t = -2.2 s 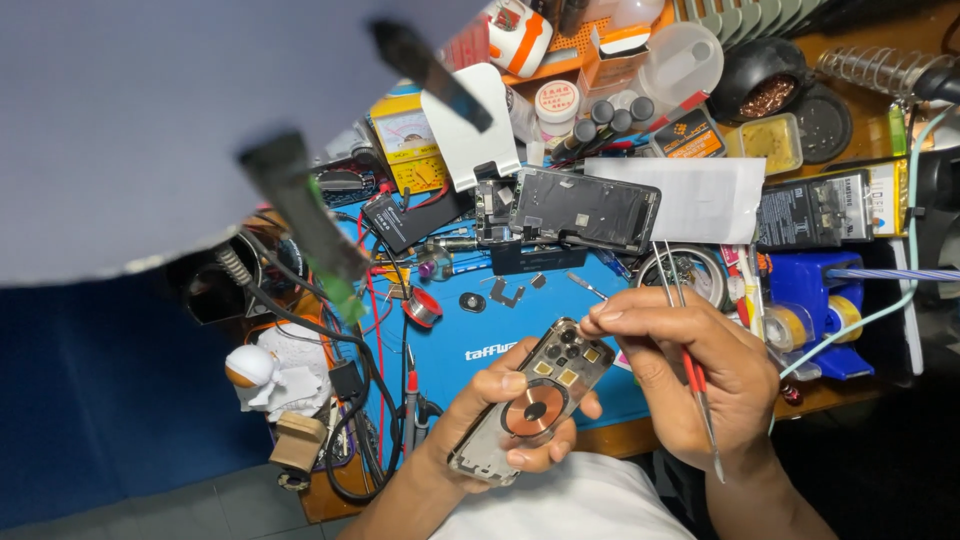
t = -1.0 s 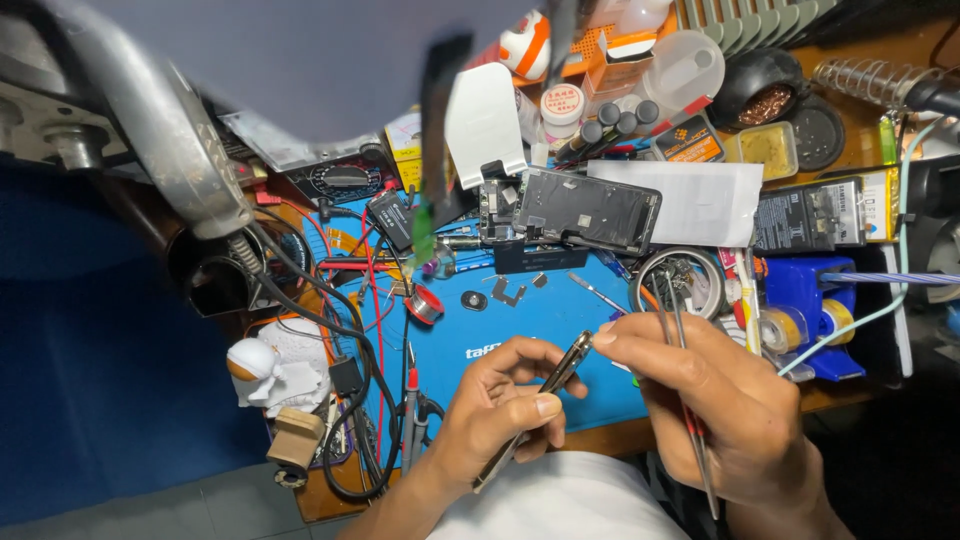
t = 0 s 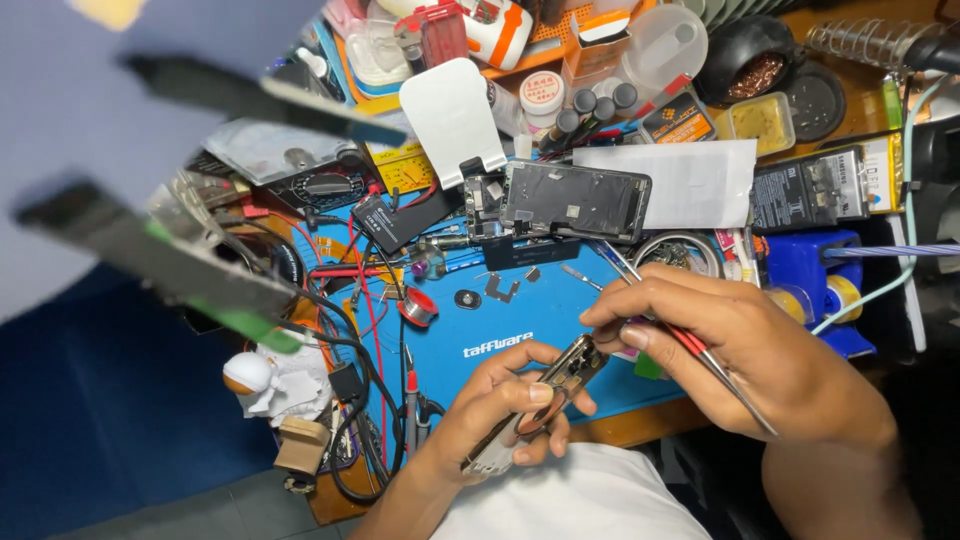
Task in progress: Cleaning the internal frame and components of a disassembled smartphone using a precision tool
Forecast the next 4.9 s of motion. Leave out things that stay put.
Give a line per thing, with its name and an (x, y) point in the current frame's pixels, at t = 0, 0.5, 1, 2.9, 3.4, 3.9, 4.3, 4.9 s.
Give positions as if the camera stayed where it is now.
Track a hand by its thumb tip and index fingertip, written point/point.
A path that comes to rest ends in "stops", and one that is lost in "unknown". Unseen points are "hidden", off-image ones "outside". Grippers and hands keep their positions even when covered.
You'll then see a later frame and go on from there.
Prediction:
disassembled smartphone frame: (537, 405) (540, 412) (543, 353) (537, 390) (567, 389) (568, 382) (562, 378) (559, 383)
red-handled tweezers: (687, 339) (690, 304) (650, 334) (763, 506) (683, 365) (682, 358) stops
left hand: (549, 390)/(566, 377) (562, 398)/(563, 373) (607, 413)/(475, 280) (471, 377)/(505, 283) (572, 366)/(552, 289) (575, 343)/(558, 282) (568, 337)/(553, 276) (570, 344)/(553, 280)
right hand: (633, 331)/(592, 327) (630, 314)/(585, 303) (596, 346)/(581, 290) outside/(695, 499) (625, 342)/(624, 304) (625, 337)/(619, 305) (618, 329)/(614, 297) (618, 339)/(613, 305)

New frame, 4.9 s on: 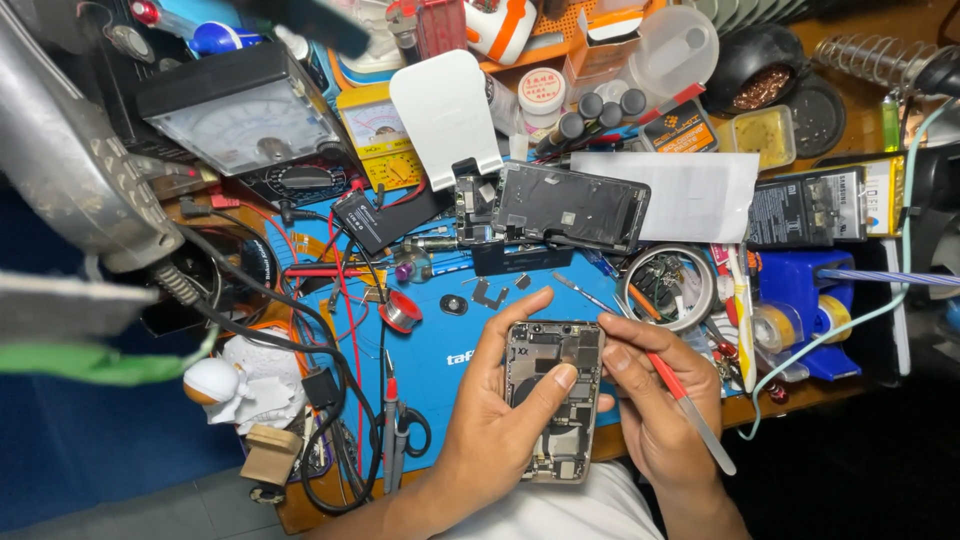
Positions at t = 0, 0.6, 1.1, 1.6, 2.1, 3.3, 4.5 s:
disassembled smartphone frame: (550, 402) (552, 404) (551, 408) (550, 408) (532, 388) (561, 384) (567, 365)
red-handled tweezers: (669, 380) (667, 375) (661, 369) (661, 371) (718, 374) (682, 396) (662, 353)
left hand: (565, 365)/(549, 294) (556, 355)/(554, 293) (537, 347)/(548, 292) (528, 347)/(550, 294) (478, 339)/(530, 290) (530, 427)/(582, 347) (535, 397)/(583, 327)
right hand: (612, 355)/(608, 320) (613, 353)/(606, 317) (612, 347)/(602, 311) (611, 347)/(599, 312) (617, 367)/(671, 318) (588, 376)/(638, 338) (582, 365)/(603, 309)

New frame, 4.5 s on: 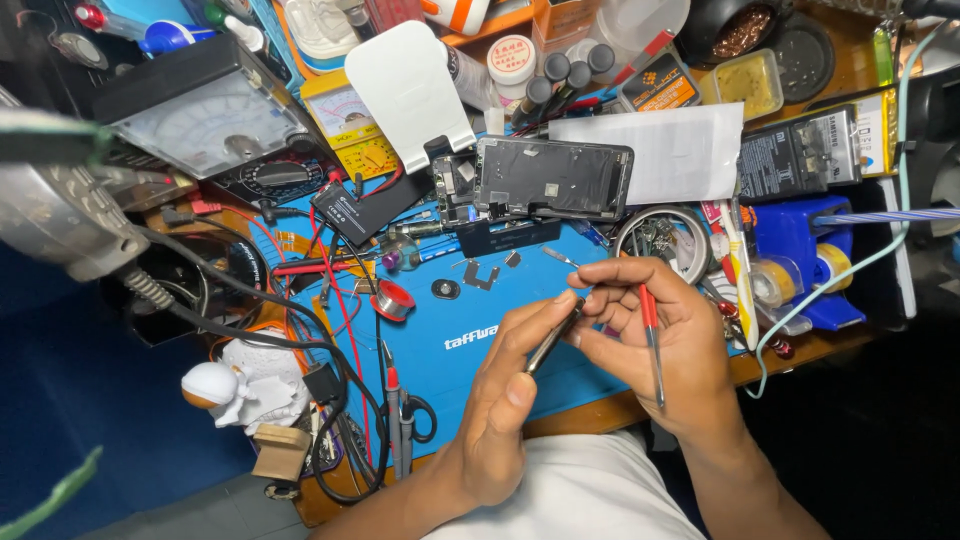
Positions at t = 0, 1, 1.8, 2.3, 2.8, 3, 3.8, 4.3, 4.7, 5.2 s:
disassembled smartphone frame: (552, 339) (531, 351) (537, 371) (541, 360) (539, 347) (540, 345) (532, 354) (546, 347) (535, 358) (537, 363)
red-handled tweezers: (650, 318) (653, 355) (638, 358) (633, 323) (620, 313) (624, 324) (629, 314) (617, 317) (637, 313) (648, 318)
left hand: (515, 372)/(564, 299) (466, 360)/(528, 282) (508, 418)/(553, 328) (506, 400)/(559, 319) (509, 382)/(559, 306) (512, 386)/(557, 306) (472, 340)/(538, 280) (514, 381)/(559, 303) (522, 346)/(509, 265) (549, 347)/(512, 278)
right hand: (571, 338)/(587, 279) (563, 353)/(606, 300) (562, 357)/(588, 313) (558, 356)/(579, 290) (553, 348)/(569, 286) (557, 347)/(575, 291) (566, 342)/(575, 281) (556, 349)/(573, 286) (588, 325)/(589, 285) (610, 325)/(600, 285)

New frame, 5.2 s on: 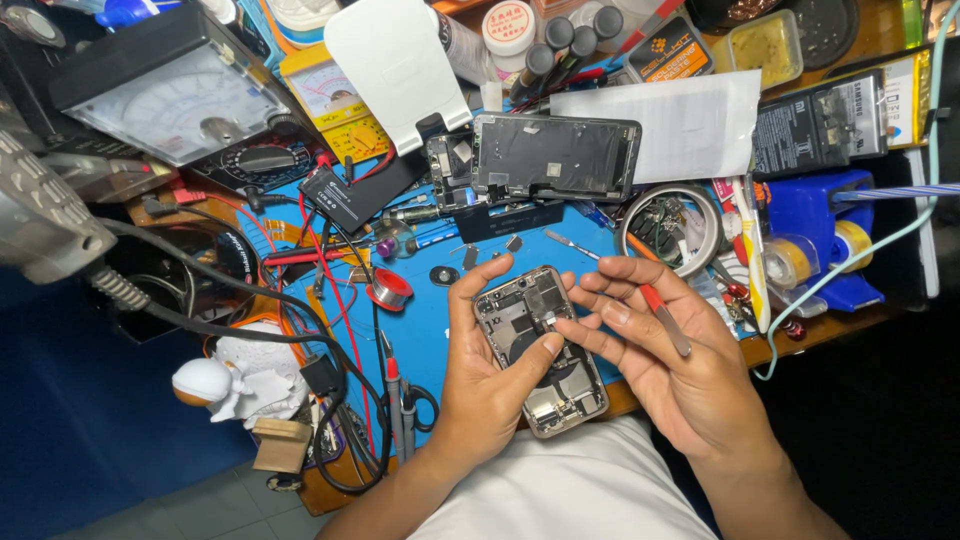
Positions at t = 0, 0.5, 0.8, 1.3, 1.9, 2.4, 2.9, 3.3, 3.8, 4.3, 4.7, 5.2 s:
disassembled smartphone frame: (540, 353) (536, 355) (529, 355) (530, 367) (530, 374) (520, 376) (475, 370) (419, 392) (484, 398) (505, 390) (530, 386) (504, 375)
red-handled tweezers: (655, 303) (640, 306) (621, 308) (606, 334) (634, 334) (627, 328) (552, 367) (515, 343) (574, 334) stops
purple precision screwdriver: hidden hidden hidden (622, 285) (622, 285) (622, 285) (622, 285) (622, 285) (622, 285) (622, 285) (638, 301) (750, 254)
left hand: (553, 336)/(512, 264) (541, 340)/(513, 269) (540, 343)/(516, 274) (535, 342)/(515, 280) (533, 343)/(513, 283) (526, 343)/(509, 289) (479, 342)/(454, 288) (417, 363)/(390, 309) (492, 365)/(476, 322) (515, 357)/(499, 313) (541, 350)/(530, 313) (514, 344)/(494, 305)
right hand: (616, 311)/(604, 269) (619, 314)/(608, 274) (618, 311)/(604, 274) (627, 333)/(611, 292) (665, 341)/(644, 289) (635, 326)/(626, 302) (585, 352)/(559, 318) (524, 352)/(525, 320) (566, 333)/(576, 318) (645, 308)/(650, 287) (644, 304)/(649, 294) (750, 263)/(772, 215)

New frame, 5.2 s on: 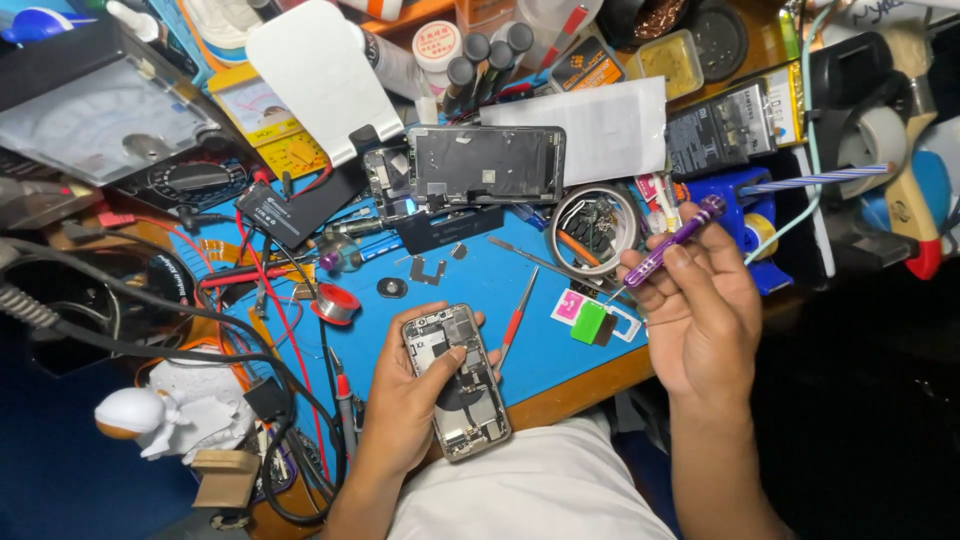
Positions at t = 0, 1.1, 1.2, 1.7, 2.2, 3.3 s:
disassembled smartphone frame: (456, 382) (494, 415) (492, 415) (492, 421) (411, 395) (384, 420)
purple precision screwdriver: (667, 247) (653, 356) (632, 356) (611, 347) (687, 299) hidden
left hand: (463, 351)/(443, 315) (509, 378)/(495, 316) (509, 379)/(494, 315) (507, 382)/(493, 320) (415, 360)/(389, 311) (385, 382)/(364, 333)
right hand: (671, 257)/(686, 213) (644, 354)/(797, 342) (626, 356)/(760, 352) (608, 348)/(724, 329) (693, 264)/(689, 241) (523, 311)/(524, 301)

